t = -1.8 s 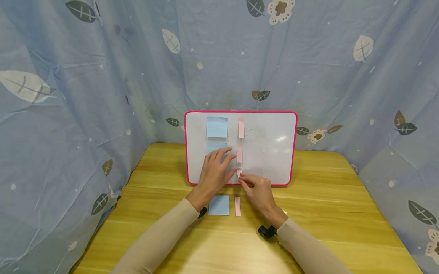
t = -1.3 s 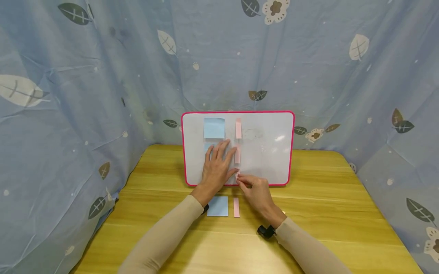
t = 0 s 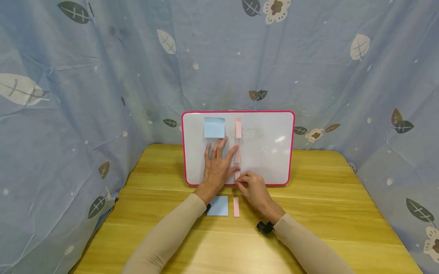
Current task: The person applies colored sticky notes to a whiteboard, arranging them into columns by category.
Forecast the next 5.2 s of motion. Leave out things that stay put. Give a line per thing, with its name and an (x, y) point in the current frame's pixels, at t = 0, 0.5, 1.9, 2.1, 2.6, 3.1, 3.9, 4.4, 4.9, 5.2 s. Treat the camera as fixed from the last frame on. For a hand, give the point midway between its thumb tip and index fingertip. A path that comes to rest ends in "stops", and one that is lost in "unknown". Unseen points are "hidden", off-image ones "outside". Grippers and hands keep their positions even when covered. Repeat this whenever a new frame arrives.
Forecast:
left hand: (237, 158) (237, 160) (234, 168) (235, 170) (239, 177) (244, 188) (257, 205) (263, 214) (267, 221) (269, 221)
right hand: (234, 184) (234, 183) (236, 186) (237, 186) (241, 188) (253, 191) (270, 207) (273, 219) (271, 220) (270, 218)

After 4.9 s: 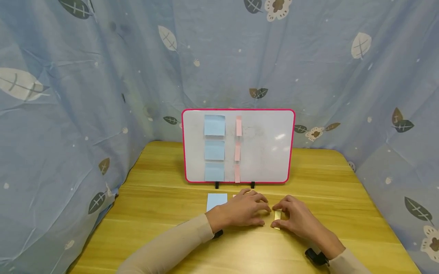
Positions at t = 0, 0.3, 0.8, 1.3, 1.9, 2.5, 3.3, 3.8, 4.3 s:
narrow yellow sticky note pad: (277, 218) (275, 215) (267, 210) (257, 207) (249, 205) stops
left hand: (266, 218) (268, 219) (262, 215) (253, 213) (245, 210) stops
right hand: (270, 218) (269, 216) (263, 213) (253, 211) (244, 210) stops

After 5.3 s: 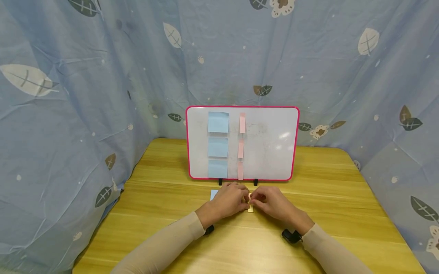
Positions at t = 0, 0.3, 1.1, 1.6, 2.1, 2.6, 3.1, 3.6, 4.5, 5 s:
yellow sticky note strip: (250, 198) (251, 197) (254, 195) (254, 194) (254, 192) (253, 189) (254, 187) (261, 178) (266, 156) (264, 145)
left hand: (247, 205) (247, 204) (248, 206) (248, 207) (248, 207) (248, 207) (248, 207) (248, 208) (250, 199) (250, 168)
right hand: (249, 203) (251, 199) (256, 193) (256, 191) (257, 187) (257, 183) (258, 181) (265, 176) (269, 160) (267, 150)

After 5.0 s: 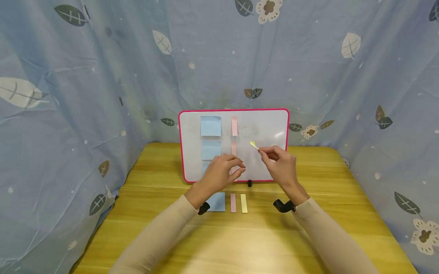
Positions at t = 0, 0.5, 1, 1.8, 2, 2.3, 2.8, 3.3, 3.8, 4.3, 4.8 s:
yellow sticky note strip: (255, 146) (251, 134) (250, 127) stops
left hand: (243, 170) (236, 139) (236, 122) (244, 113) (244, 113) (245, 113) (246, 113) (246, 111) (246, 116) (243, 120) (242, 127)
right hand: (258, 152) (253, 142) (251, 134) (249, 130) (249, 130) (248, 131) (248, 131) (247, 131) (247, 132) (247, 134) (246, 138)

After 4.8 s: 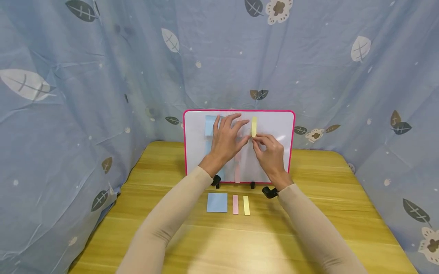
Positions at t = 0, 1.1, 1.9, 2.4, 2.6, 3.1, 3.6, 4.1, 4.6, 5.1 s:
left hand: (247, 128) (242, 152) (240, 170) (237, 181) (237, 186) (239, 200) (240, 207) stops
right hand: (251, 139) (249, 158) (252, 173) (249, 180) (248, 183) (248, 191) (246, 202) (244, 208) stops

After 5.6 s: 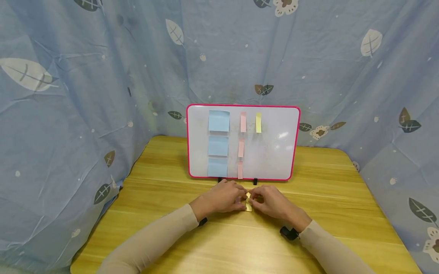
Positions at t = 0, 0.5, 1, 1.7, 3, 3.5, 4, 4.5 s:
yellow sticky note strip: (248, 196) (249, 196) (249, 196) (251, 195) (253, 190) (254, 187) (254, 177) (256, 163)
right hand: (247, 203) (247, 202) (250, 198) (252, 193) (254, 186) (254, 184) (258, 175) (260, 166)

